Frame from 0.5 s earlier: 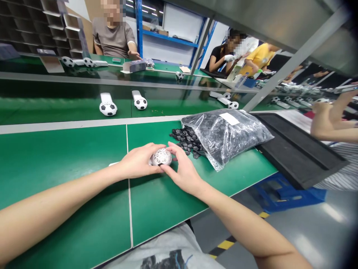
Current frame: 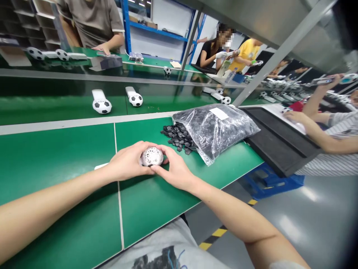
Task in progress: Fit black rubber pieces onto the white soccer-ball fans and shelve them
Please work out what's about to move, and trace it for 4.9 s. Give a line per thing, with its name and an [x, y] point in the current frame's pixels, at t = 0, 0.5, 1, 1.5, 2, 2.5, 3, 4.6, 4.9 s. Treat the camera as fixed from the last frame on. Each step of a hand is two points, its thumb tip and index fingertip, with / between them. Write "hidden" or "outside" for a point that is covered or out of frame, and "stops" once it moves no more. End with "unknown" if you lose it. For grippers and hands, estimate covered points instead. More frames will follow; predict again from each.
white soccer-ball fan: [151, 157] [152, 160] [141, 159] [140, 157] [142, 155] [141, 157] [140, 156] hidden [141, 154]
black rubber piece: [152, 167] [153, 168] [137, 165] [134, 163] [135, 161] [134, 163] [136, 164] hidden hidden
black rubber piece: hidden hidden hidden [173, 153] [166, 155] [164, 157] [147, 165] hidden hidden
left hand: [154, 170]/[157, 149] [155, 171]/[157, 149] [127, 161]/[151, 148] [135, 171]/[152, 148] [149, 170]/[152, 147] [147, 173]/[151, 147] [151, 172]/[151, 149] unknown
right hand: [153, 169]/[154, 148] [162, 161]/[162, 149] [178, 150]/[178, 151] [179, 154]/[170, 153] [172, 158]/[166, 157] [168, 157]/[163, 159] [150, 166]/[152, 165] [179, 141]/[172, 136] [181, 143]/[174, 146]

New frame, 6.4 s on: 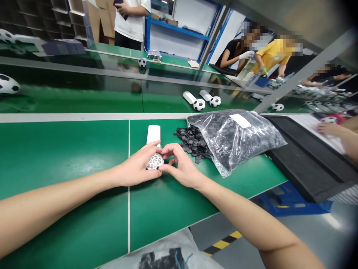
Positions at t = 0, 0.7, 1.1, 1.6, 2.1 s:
white soccer-ball fan: [154, 157] [152, 160] [142, 162] [142, 160] [141, 159]
black rubber piece: [159, 168] [149, 171] [133, 172] [129, 168] [132, 168]
black rubber piece: hidden hidden [184, 149] [161, 161] [145, 166]
left hand: [160, 171]/[166, 156] [154, 176]/[161, 161] [137, 176]/[151, 158] [134, 172]/[150, 156] [144, 172]/[148, 159]
right hand: [159, 168]/[162, 156] [182, 150]/[181, 148] [184, 153]/[183, 151] [165, 161]/[162, 162] [148, 166]/[148, 168]

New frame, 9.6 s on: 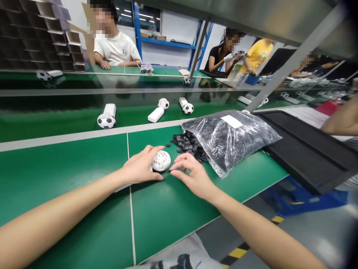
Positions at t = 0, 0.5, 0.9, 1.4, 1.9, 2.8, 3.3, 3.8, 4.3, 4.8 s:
white soccer-ball fan: [159, 161] [160, 160] [160, 160] [160, 162] [152, 162] stops
black rubber piece: [170, 171] [161, 169] [160, 168] [162, 169] [148, 167] [148, 167] [148, 168] hidden hidden hidden
black rubber piece: [168, 146] [168, 146] [168, 146] [169, 144] [171, 143] [159, 169] [159, 168] [153, 171] [146, 170] [145, 170]
left hand: [163, 178]/[164, 147] [165, 173]/[164, 150] [164, 171]/[163, 149] [161, 172]/[163, 152] [143, 162]/[160, 152] [164, 176]/[161, 152] [163, 174]/[161, 156] [159, 176]/[159, 152] [158, 176]/[161, 159] [156, 176]/[161, 158]
right hand: [173, 171]/[171, 171] [163, 170]/[167, 155] [163, 168]/[164, 154] [166, 147]/[166, 147] [171, 144]/[171, 144] [161, 170]/[163, 168] [159, 172]/[161, 156] [191, 151]/[190, 153] [183, 155]/[183, 155] [184, 155]/[183, 153]

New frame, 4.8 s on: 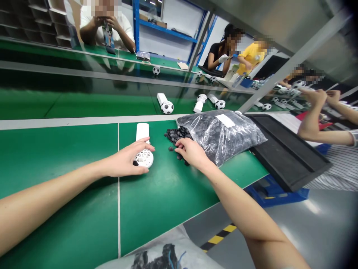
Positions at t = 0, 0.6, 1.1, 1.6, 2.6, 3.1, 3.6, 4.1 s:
white soccer-ball fan: [144, 154] [142, 156] [140, 155] [145, 155] [122, 162] [121, 161] [121, 156] [122, 154]
black rubber piece: [176, 148] [157, 160] [144, 165] [143, 166] [129, 168] [122, 169] stops
black rubber piece: hidden hidden hidden hidden [153, 157] [136, 168] [134, 167] [133, 167]
left hand: [147, 169]/[154, 151] [138, 172]/[153, 156] [147, 170]/[153, 156] [146, 170]/[153, 155] [128, 174]/[143, 156] [127, 175]/[142, 155] [134, 170]/[141, 157] [133, 169]/[140, 158]
right hand: [176, 150]/[175, 148] [159, 159]/[157, 159] [146, 167]/[151, 165] [175, 157]/[175, 157] [156, 156]/[153, 156] [140, 169]/[136, 171] [137, 167]/[137, 167] [134, 167]/[138, 162]

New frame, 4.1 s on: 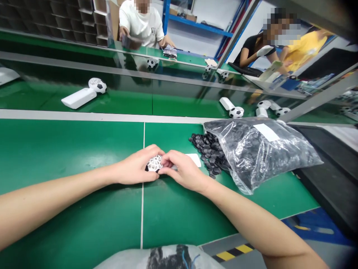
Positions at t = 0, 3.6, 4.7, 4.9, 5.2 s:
white soccer-ball fan: [158, 163] [212, 105] stops
white soccer-ball fan: [7, 75] [149, 161] [183, 167] stops
black rubber piece: hidden [208, 164] [176, 171] [177, 171] [174, 172]
left hand: [159, 173]/[165, 162] [152, 173]/[151, 153] [182, 176]/[181, 153] [181, 175]/[181, 154] [178, 178]/[180, 153]
right hand: [160, 171]/[164, 167] [214, 169]/[209, 164] [179, 172]/[181, 155] [178, 172]/[178, 155] [196, 163]/[195, 160]

